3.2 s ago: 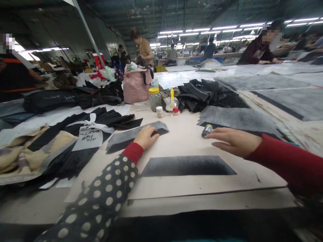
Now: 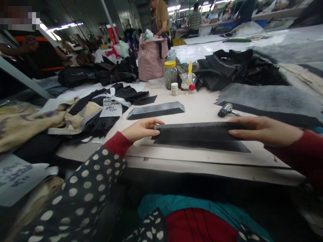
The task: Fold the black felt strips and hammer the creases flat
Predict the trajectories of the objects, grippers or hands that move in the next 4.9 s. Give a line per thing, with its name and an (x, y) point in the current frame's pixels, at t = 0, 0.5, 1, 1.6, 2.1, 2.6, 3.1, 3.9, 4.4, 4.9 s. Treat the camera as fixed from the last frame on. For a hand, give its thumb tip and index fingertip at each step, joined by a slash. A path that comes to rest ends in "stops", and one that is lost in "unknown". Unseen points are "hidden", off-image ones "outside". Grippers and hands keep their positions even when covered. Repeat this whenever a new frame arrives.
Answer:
narrow black felt strip: (197, 133) (203, 139) (198, 140) (194, 139) (194, 140) (195, 140) (209, 139) (195, 135) (188, 135) (188, 140)
wide black felt strip with grey backing: (202, 145) (202, 145) (202, 145) (202, 145) (202, 145) (202, 145) (202, 145) (193, 131) (187, 132) (188, 134)
left hand: (160, 133)/(164, 125) (163, 137)/(165, 129) (162, 138)/(165, 129) (163, 137)/(165, 127) (164, 137)/(165, 128) (164, 138)/(166, 137) (201, 141)/(203, 141) (238, 149)/(243, 150) (239, 150)/(242, 150) (237, 150)/(239, 150)

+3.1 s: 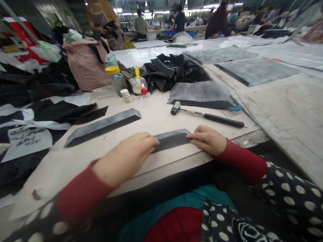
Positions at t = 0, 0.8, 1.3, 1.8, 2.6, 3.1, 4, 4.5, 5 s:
narrow black felt strip: (163, 143) (150, 143) (145, 145) (151, 147) (148, 144) (149, 144) (148, 148) (148, 147) (145, 144)
wide black felt strip with grey backing: (163, 136) (151, 138) (144, 140) (147, 141) (148, 139) (149, 138) (149, 140) (150, 139) (147, 138)
left hand: (152, 149)/(157, 147) (189, 142)/(193, 141) (189, 143)/(193, 141) (188, 143)/(190, 142) (188, 143)/(191, 141) (187, 142)/(192, 139) (188, 144)/(191, 137) (188, 141)/(189, 139) (186, 138)/(185, 135)
right hand: (192, 141)/(186, 138) (195, 132)/(191, 132) (193, 136)/(196, 138) (194, 137)/(198, 139) (194, 136)/(196, 137) (198, 140)/(191, 138) (196, 141)/(192, 140) (197, 141)/(192, 141) (200, 144)/(196, 145)

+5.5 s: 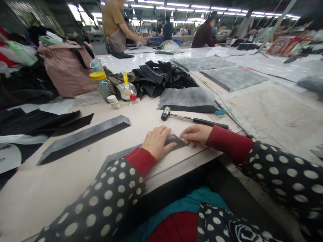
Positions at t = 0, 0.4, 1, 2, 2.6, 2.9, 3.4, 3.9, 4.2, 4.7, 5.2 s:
narrow black felt strip: (132, 151) (132, 151) (159, 140) (162, 140) (158, 141) (153, 144) (149, 144) (143, 146) (141, 147) (138, 148) (132, 150)
wide black felt strip with grey backing: (131, 149) (130, 149) (132, 141) (163, 134) (157, 137) (154, 137) (149, 139) (142, 140) (140, 142) (135, 142) (129, 145)
left hand: (175, 144)/(171, 131) (172, 141)/(169, 136) (165, 131)/(167, 130) (160, 133)/(166, 133) (152, 136)/(159, 135) (148, 136)/(155, 135) (142, 139)/(150, 138) (132, 140)/(138, 138) (131, 141)/(140, 141) (124, 144)/(131, 140) (119, 148)/(123, 141)
right hand: (182, 138)/(181, 140) (176, 138)/(180, 139) (175, 130)/(170, 127) (170, 134)/(172, 134) (166, 134)/(162, 135) (160, 138)/(163, 138) (158, 138)/(153, 139) (151, 140)/(150, 139) (146, 142)/(144, 142) (142, 142)/(138, 141) (132, 146)/(137, 146)

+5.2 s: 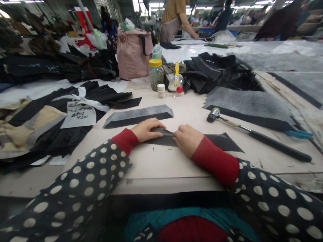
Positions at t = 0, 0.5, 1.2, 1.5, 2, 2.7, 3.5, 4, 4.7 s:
small mallet with black handle: (251, 133) (251, 133) (251, 133) (251, 133) (251, 133) (251, 133) (251, 133) (251, 132) (277, 153)
narrow black felt strip: (173, 141) (172, 140) (169, 141) (169, 141) (164, 141) (189, 142) (201, 145) (188, 144) (188, 144)
wide black felt strip with grey backing: (171, 134) (169, 134) (168, 136) (167, 136) (163, 137) (189, 137) (202, 140) (188, 138) (188, 138)
left hand: (162, 135)/(166, 129) (160, 131)/(163, 129) (157, 133)/(164, 132) (155, 132)/(163, 133) (159, 137)/(162, 137) (175, 134)/(172, 135) (199, 148)/(200, 141) (208, 152)/(206, 141) (208, 151)/(208, 142)
right hand: (175, 137)/(177, 138) (175, 137)/(171, 133) (173, 137)/(166, 134) (173, 138)/(166, 136) (168, 137)/(166, 139) (207, 145)/(205, 137) (208, 146)/(203, 143) (268, 140)/(261, 133) (300, 183)/(285, 158)

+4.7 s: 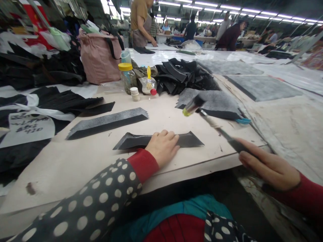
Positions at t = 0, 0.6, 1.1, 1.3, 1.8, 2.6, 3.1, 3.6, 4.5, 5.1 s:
small mallet with black handle: (228, 138) (219, 150) (214, 154) (217, 140) (201, 153) (189, 140) (185, 149) (205, 128) (196, 123) (196, 123)
narrow black felt strip: (150, 142) (150, 142) (150, 142) (150, 142) (150, 142) (150, 142) (150, 142) (150, 142) (170, 129) (163, 180)
wide black felt strip with grey backing: (150, 137) (150, 137) (150, 137) (150, 137) (150, 137) (150, 137) (150, 137) (150, 137) (168, 140) (169, 178)
left hand: (180, 147)/(179, 138) (176, 149)/(177, 141) (163, 148)/(163, 139) (161, 148)/(161, 139) (160, 150)/(161, 142) (154, 155)/(158, 149) (154, 155)/(157, 150) (157, 151)/(158, 146) (163, 132)/(164, 131) (165, 159)/(179, 155)
right hand: (242, 158)/(233, 142) (235, 162)/(223, 146) (226, 165)/(215, 151) (228, 160)/(218, 142) (217, 160)/(206, 145) (199, 156)/(187, 140) (201, 157)/(189, 143) (213, 139)/(205, 127) (184, 128)/(182, 131) (189, 140)/(184, 141)

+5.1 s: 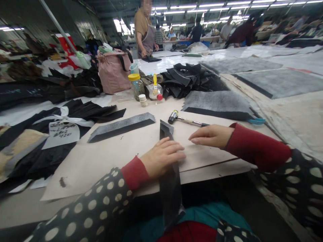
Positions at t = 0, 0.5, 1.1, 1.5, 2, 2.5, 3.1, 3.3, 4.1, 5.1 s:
narrow black felt strip: (170, 180) (164, 168) (182, 171) (186, 172) (188, 172) (184, 171) (185, 171) (184, 171) (189, 170) (186, 166)
wide black felt strip with grey backing: (176, 179) (172, 168) (173, 173) (179, 173) (180, 174) (177, 174) (176, 174) (176, 174) (183, 173) (180, 170)
left hand: (171, 160)/(185, 157) (164, 125)/(163, 119) (153, 132)/(158, 131) (152, 133)/(157, 133) (148, 135)/(154, 136) (158, 135)/(162, 131) (159, 135)/(162, 134) (159, 135)/(164, 135) (162, 135)/(164, 132) (157, 141)/(159, 138)
right hand: (194, 141)/(190, 143) (173, 129)/(174, 128) (163, 133)/(160, 131) (164, 133)/(160, 133) (160, 135)/(163, 137) (165, 130)/(163, 132) (170, 131)/(164, 132) (169, 132)/(166, 134) (167, 137)/(169, 136) (208, 130)/(206, 126)

